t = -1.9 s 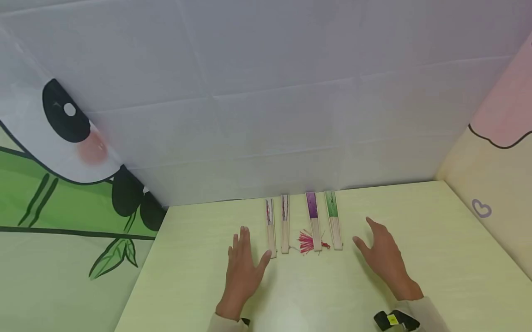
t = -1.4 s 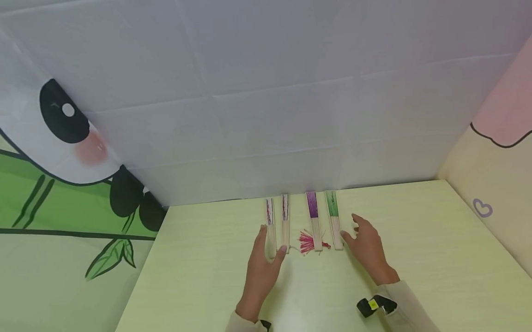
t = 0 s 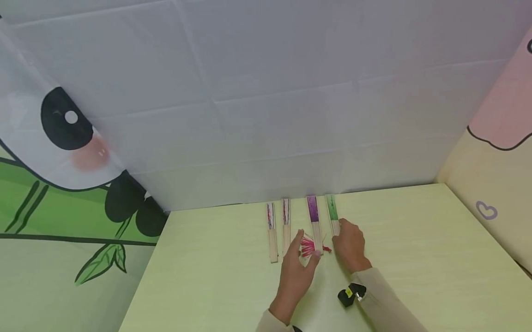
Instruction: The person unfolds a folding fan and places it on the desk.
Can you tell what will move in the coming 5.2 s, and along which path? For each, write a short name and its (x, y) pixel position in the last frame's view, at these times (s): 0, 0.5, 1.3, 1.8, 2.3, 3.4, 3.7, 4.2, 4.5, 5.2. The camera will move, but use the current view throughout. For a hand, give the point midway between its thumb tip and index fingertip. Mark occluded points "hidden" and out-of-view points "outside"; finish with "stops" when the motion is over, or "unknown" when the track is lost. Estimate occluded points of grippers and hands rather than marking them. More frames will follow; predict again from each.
green folding fan: (334, 223) (332, 231) (321, 253) (313, 265) (317, 270) (313, 257) (315, 253) (315, 251) (316, 249) (316, 245)
left hand: (303, 239) (304, 246) (305, 255) (305, 259) (308, 264) (298, 262) (296, 262) (293, 263) (290, 263) (285, 264)
right hand: (331, 228) (329, 236) (317, 260) (308, 273) (312, 263) (323, 254) (328, 252) (334, 248) (337, 248) (343, 250)

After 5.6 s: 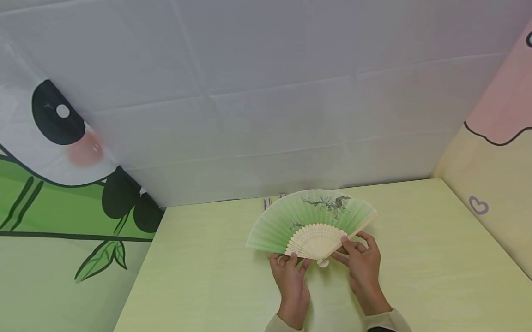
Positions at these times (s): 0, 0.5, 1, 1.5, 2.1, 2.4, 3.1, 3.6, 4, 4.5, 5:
green folding fan: (314, 224) (314, 227) (312, 235) (316, 233) (358, 227) (373, 226) (393, 228) stops
left hand: (283, 248) (279, 252) (275, 260) (279, 258) (318, 244) (336, 246) (348, 248) (347, 252) (336, 247) (308, 236) (289, 236)
right hand: (340, 233) (341, 240) (342, 252) (346, 251) (387, 240) (404, 239) (419, 237) (421, 240) (426, 243) (377, 234) (335, 234)

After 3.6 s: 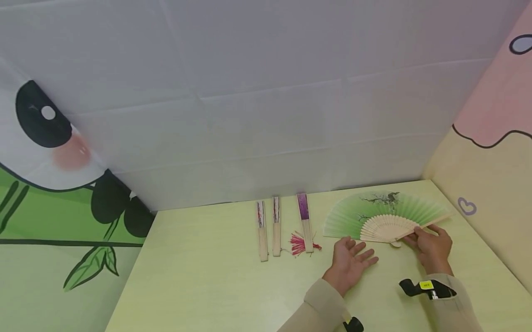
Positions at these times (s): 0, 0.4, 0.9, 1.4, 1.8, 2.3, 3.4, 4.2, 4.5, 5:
purple folding fan with red tassel: (306, 223) (306, 223) (306, 223) (306, 223) (306, 223) (306, 223) (292, 227) (276, 233) (277, 238) (283, 240)
left hand: (345, 240) (335, 236) (309, 227) (290, 228) (285, 230) (281, 233) (282, 234) (292, 238) (294, 242) (298, 246)
right hand: (411, 224) (416, 226) (372, 221) (334, 223) (316, 225) (305, 225) (302, 238) (298, 253) (300, 249) (304, 247)

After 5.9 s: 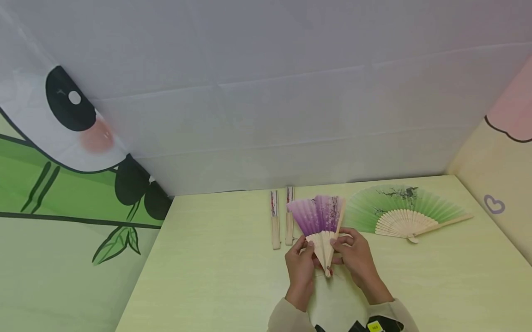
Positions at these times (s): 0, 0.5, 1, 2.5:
purple folding fan with red tassel: (320, 231) (321, 227) (322, 225) (324, 217)
left hand: (300, 237) (295, 238) (293, 237) (290, 239)
right hand: (325, 234) (333, 233) (338, 231) (346, 233)

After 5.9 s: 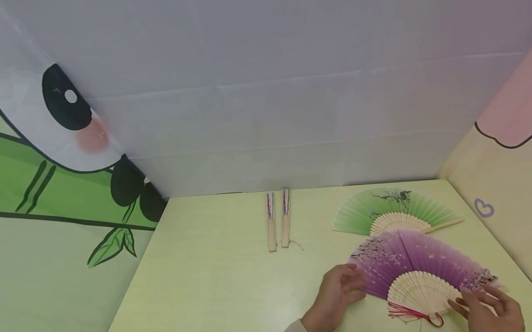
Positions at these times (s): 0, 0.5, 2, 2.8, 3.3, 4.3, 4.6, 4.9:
white folding fan with red blossoms: (286, 218) (286, 218) (286, 218) (287, 218) (287, 226) (296, 240) stops
left hand: (347, 267) (299, 238) (257, 231) (265, 227) (271, 230) (287, 239) stops
right hand: (466, 283) (378, 248) (288, 220) (282, 224) (283, 235) (291, 239) stops

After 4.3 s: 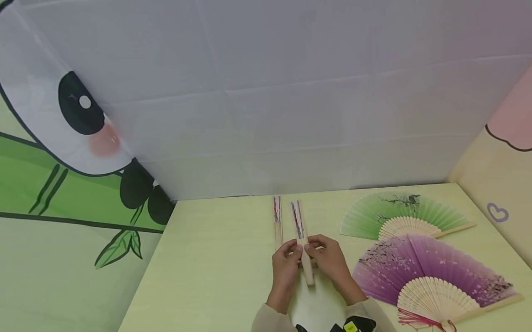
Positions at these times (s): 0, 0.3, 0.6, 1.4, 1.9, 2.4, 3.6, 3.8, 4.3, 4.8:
white folding fan with red blossoms: (303, 243) (304, 243) (304, 244) (305, 237) (306, 235) (307, 232) (310, 227) stops
left hand: (293, 242) (294, 242) (294, 243) (292, 243) (286, 243) (276, 244) (271, 248) (271, 249) (271, 251) (270, 254)
right hand: (298, 243) (299, 245) (300, 243) (310, 241) (316, 237) (323, 235) (334, 236) (335, 237) stops

